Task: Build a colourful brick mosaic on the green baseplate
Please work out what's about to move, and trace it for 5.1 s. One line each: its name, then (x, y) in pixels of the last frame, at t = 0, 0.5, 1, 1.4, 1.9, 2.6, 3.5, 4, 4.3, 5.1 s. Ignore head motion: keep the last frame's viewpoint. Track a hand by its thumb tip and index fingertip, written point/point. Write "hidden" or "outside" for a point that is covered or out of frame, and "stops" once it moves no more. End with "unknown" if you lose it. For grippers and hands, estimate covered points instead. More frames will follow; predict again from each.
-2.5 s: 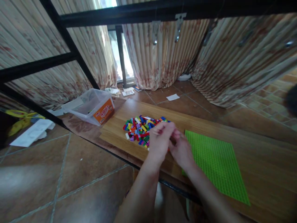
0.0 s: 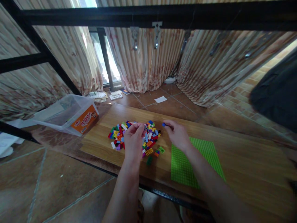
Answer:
grey brick: hidden (180, 142) (186, 144) (185, 145) (186, 146) (185, 146) (185, 148) stops
dark blue brick: (165, 125) (214, 148) (212, 150) (211, 150) (209, 150) hidden hidden hidden hidden hidden
left hand: (146, 125)/(144, 126) (180, 144)/(184, 141) (184, 147)/(191, 143) (183, 148)/(189, 144) (184, 149)/(190, 145) (181, 145)/(185, 145) (180, 145)/(184, 149) stops
right hand: (166, 127)/(161, 123) (207, 145)/(201, 144) (202, 152)/(198, 148) (199, 151)/(194, 148) (198, 151)/(193, 147) (190, 147)/(186, 146) stops

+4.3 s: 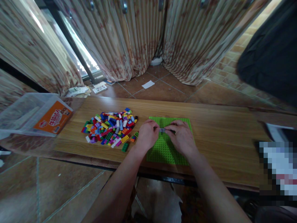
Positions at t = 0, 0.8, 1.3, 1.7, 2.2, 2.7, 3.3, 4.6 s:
right hand: (166, 130)/(163, 130) (165, 130)/(163, 129) (165, 130)/(163, 130) (169, 132)/(166, 126) (176, 128)/(170, 124) (172, 125)/(172, 119) (166, 127)/(172, 120) (166, 125)/(170, 120)

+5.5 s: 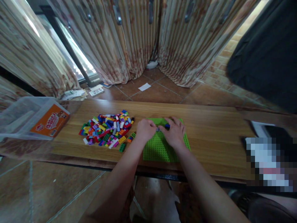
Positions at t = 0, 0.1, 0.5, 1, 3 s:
dark blue brick: (167, 126) (167, 126) (166, 127) (167, 128) (151, 129)
right hand: (161, 124)/(164, 118) (160, 125)/(164, 118) (160, 125)/(163, 119) (168, 128)/(167, 125) (108, 129)/(105, 127)

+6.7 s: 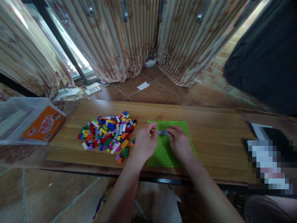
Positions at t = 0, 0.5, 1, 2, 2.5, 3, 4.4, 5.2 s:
left hand: (156, 130)/(158, 125) (161, 130)/(160, 120) (161, 131)/(161, 121) (158, 130)/(161, 123) (153, 131)/(158, 124) (160, 140)/(167, 129) (153, 131)/(155, 119) (90, 114)/(90, 111)
right hand: (169, 133)/(164, 131) (167, 132)/(161, 132) (167, 133)/(161, 132) (174, 132)/(169, 128) (173, 133)/(169, 130) (172, 133)/(168, 132) (172, 133)/(169, 130) (146, 150)/(143, 149)

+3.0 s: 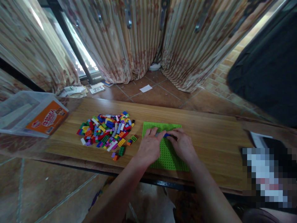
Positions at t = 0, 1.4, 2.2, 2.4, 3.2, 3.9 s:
left hand: (156, 142)/(164, 132) (150, 132)/(153, 121) (90, 111)/(91, 108) (75, 113)/(75, 113) (80, 115)/(79, 113) (86, 114)/(86, 112)
right hand: (169, 136)/(165, 134) (168, 136)/(167, 133) (141, 150)/(139, 149) (119, 163)/(118, 156) (121, 153)/(123, 145) (122, 152)/(124, 150)

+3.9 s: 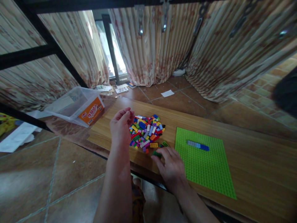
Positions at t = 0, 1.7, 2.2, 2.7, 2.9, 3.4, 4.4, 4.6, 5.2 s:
dark green brick: (157, 154) (207, 153) (207, 152) (207, 152) (206, 152) (206, 151) (203, 151) (205, 151) (208, 153)
right hand: (154, 155)/(156, 153) (207, 154)/(208, 149) (205, 154)/(206, 149) (213, 152)/(211, 149) (213, 151)/(210, 152) (209, 150)/(209, 153) (205, 150)/(207, 152) (205, 149)/(207, 151) (226, 148)/(218, 145)

